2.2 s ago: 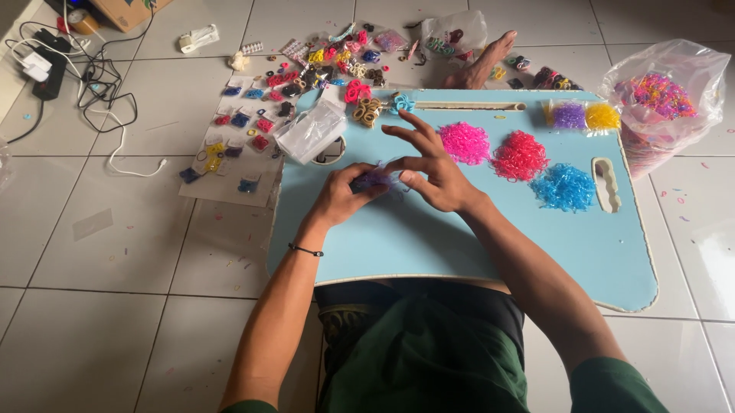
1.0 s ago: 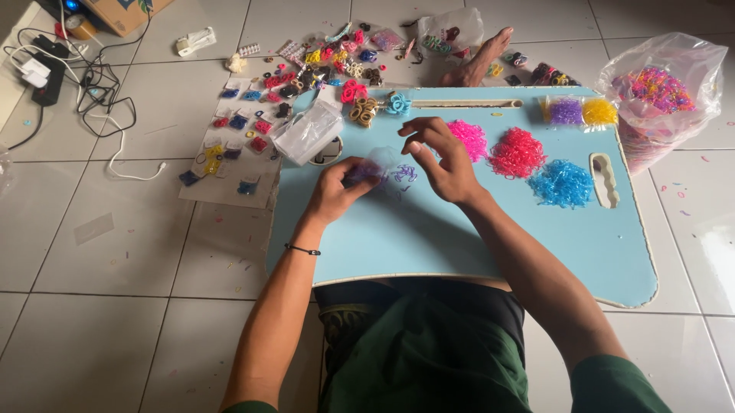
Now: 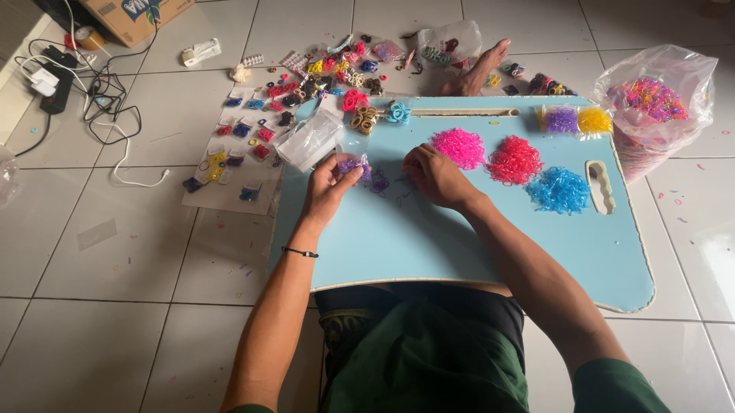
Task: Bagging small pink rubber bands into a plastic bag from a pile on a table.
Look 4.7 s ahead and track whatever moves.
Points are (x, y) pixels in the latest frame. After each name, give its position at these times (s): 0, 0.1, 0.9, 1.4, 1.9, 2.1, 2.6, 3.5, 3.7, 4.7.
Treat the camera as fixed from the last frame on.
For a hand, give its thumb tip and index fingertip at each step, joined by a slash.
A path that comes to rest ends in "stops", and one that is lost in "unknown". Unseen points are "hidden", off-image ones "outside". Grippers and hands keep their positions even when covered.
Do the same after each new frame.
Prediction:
small clear bag of purple rubber bands: (354, 166) (359, 170) (373, 180) (350, 162) (348, 163) (349, 165) (370, 173) (344, 163) stops
left hand: (363, 171)/(360, 162) (371, 176)/(366, 165) (383, 191)/(378, 184) (359, 167)/(357, 157) (356, 164)/(353, 154) (356, 166)/(353, 155) (380, 184)/(375, 175) (353, 165)/(350, 157) stops
right hand: (405, 171)/(406, 166) (406, 159)/(406, 154) (390, 173)/(403, 172) (402, 185)/(392, 177) (385, 182)/(388, 179) (392, 171)/(394, 169) (396, 153)/(396, 151) (412, 181)/(403, 173) (419, 191)/(414, 192) (390, 188)/(389, 179)

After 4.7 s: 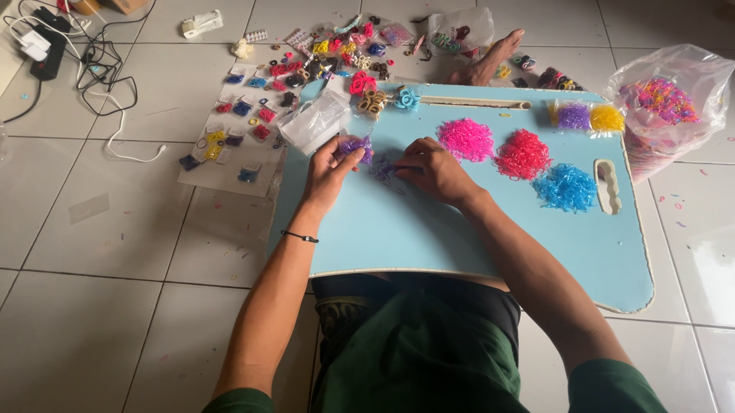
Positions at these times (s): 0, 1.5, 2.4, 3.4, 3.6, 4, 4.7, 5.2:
small clear bag of purple rubber bands: (356, 147) (376, 169) (352, 145) (371, 161) (359, 154) (364, 155) (356, 150) (353, 148)
left hand: (365, 152)/(362, 144) (388, 186)/(384, 174) (361, 146)/(358, 142) (383, 170)/(378, 162) (372, 158)/(368, 152) (374, 161)/(371, 154) (367, 154)/(363, 148) (363, 152)/(360, 148)
right hand: (398, 175)/(398, 166) (398, 172)/(387, 172) (401, 170)/(402, 164) (414, 137)/(407, 128) (417, 166)/(419, 162) (419, 172)/(423, 169) (409, 170)/(408, 166) (386, 175)/(394, 163)

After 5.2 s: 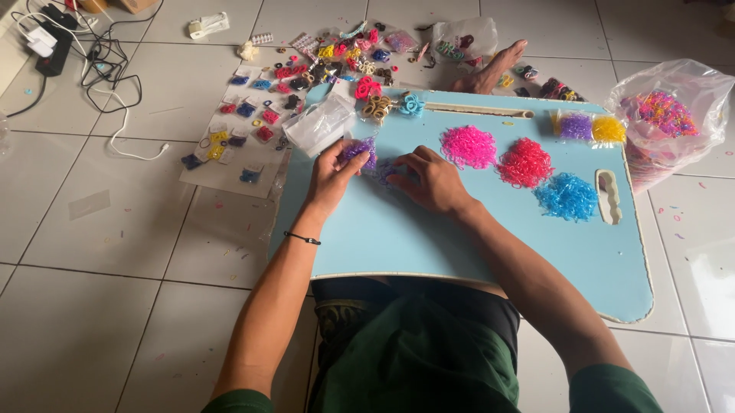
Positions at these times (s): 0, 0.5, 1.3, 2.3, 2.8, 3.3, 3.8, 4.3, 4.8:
small clear bag of purple rubber bands: (359, 151) (362, 154) (380, 170) (380, 177) (378, 176) (382, 178) (383, 174) (362, 155) (361, 154)
left hand: (370, 156)/(366, 152) (372, 159)/(369, 153) (390, 181)/(384, 175) (391, 191)/(387, 180) (393, 191)/(389, 177) (397, 193)/(393, 180) (396, 191)/(392, 179) (372, 155)/(370, 146) (369, 153)/(367, 145)
right hand: (391, 180)/(399, 168) (406, 162)/(407, 160) (415, 158)/(407, 160) (398, 178)/(394, 176) (391, 194)/(391, 184) (390, 199)/(382, 175) (401, 182)/(392, 141) (403, 183)/(407, 165) (381, 188)/(388, 179)

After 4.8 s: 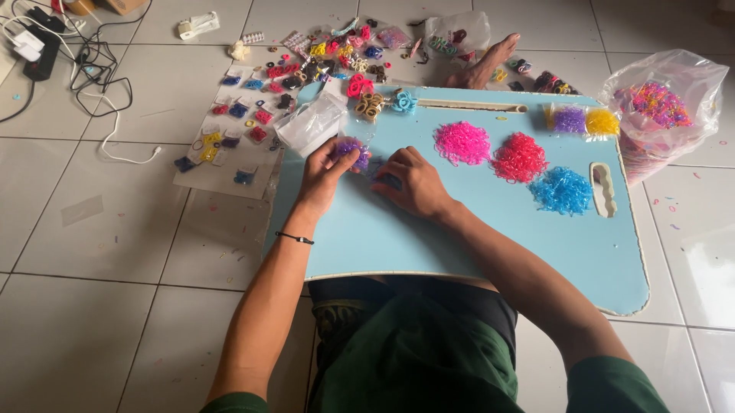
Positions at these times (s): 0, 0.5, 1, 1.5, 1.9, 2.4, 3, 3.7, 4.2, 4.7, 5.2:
small clear bag of purple rubber bands: (353, 153) (351, 153) (355, 157) (364, 164) (337, 147) (336, 150) (340, 147) (341, 151) (362, 168) (359, 163) (349, 155)
left hand: (361, 152)/(359, 143) (361, 152)/(359, 144) (363, 160)/(362, 151) (376, 173)/(371, 164) (337, 141)/(340, 138) (336, 143)/(338, 141) (339, 140)/(342, 139) (341, 144)/(343, 142) (377, 176)/(373, 167) (372, 169)/(369, 161) (357, 152)/(356, 149)
right hand: (375, 186)/(381, 177) (373, 188)/(373, 177) (390, 164)/(389, 161) (405, 151)/(387, 148) (364, 186)/(364, 159) (410, 172)/(405, 175) (404, 206)/(389, 206) (391, 190)/(393, 185) (413, 144)/(414, 140) (403, 152)/(396, 147) (381, 180)/(383, 174)

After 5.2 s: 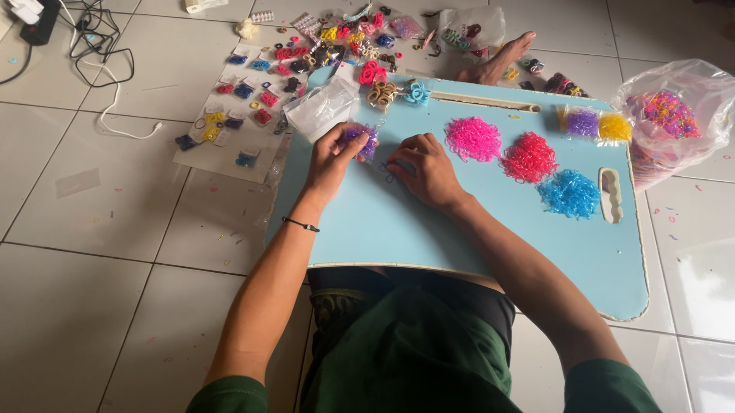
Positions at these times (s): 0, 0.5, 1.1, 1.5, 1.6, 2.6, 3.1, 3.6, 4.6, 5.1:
small clear bag of purple rubber bands: (359, 139) (371, 148) (374, 154) (355, 137) (356, 138) (356, 138) (380, 154) (366, 147) (376, 155) (375, 161)
loose purple rubber bands: (387, 171) (397, 177) (397, 177) (397, 177) (397, 177) (397, 177) (397, 177) (402, 178) hidden hidden
left hand: (369, 136)/(367, 134) (383, 157)/(379, 147) (387, 162)/(385, 154) (362, 132)/(362, 126) (362, 132)/(361, 127) (364, 134)/(363, 128) (390, 162)/(388, 157) (374, 148)/(374, 141) (386, 161)/(383, 157) (387, 168)/(386, 163)
right hand: (389, 167)/(392, 161) (420, 132)/(419, 127) (413, 146)/(396, 143) (390, 177)/(374, 162) (389, 182)/(370, 169) (396, 174)/(391, 169) (413, 137)/(415, 128) (408, 181)/(416, 170) (405, 138)/(409, 136) (403, 153)/(388, 155)

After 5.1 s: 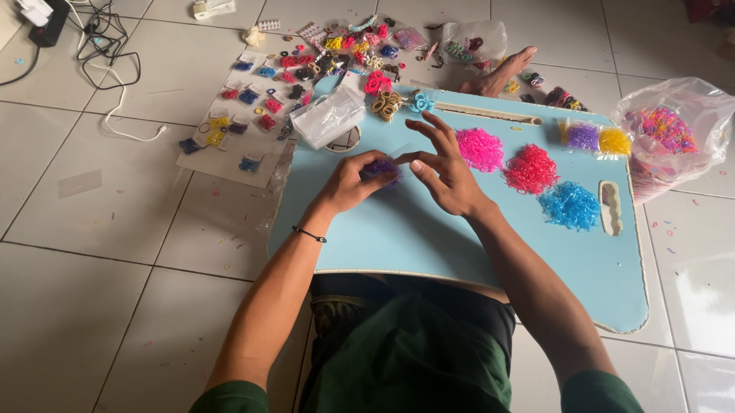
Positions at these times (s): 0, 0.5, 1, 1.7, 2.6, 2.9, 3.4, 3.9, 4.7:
small clear bag of purple rubber bands: (384, 170) (384, 171) (396, 172) (397, 178) (403, 177) (400, 180) (400, 181) (399, 175) (404, 175)
left hand: (395, 177)/(393, 171) (397, 183)/(396, 171) (391, 167)/(390, 164) (386, 161)/(386, 154) (394, 165)/(395, 161) (393, 167)/(395, 166) (392, 167)/(393, 168) (393, 164)/(393, 164) (398, 160)/(396, 162)
right hand: (412, 163)/(397, 164) (403, 175)/(407, 127) (408, 167)/(407, 163) (410, 165)/(411, 158) (410, 167)/(411, 163) (406, 173)/(407, 167) (414, 170)/(413, 165) (406, 167)/(406, 162) (414, 166)/(413, 162)

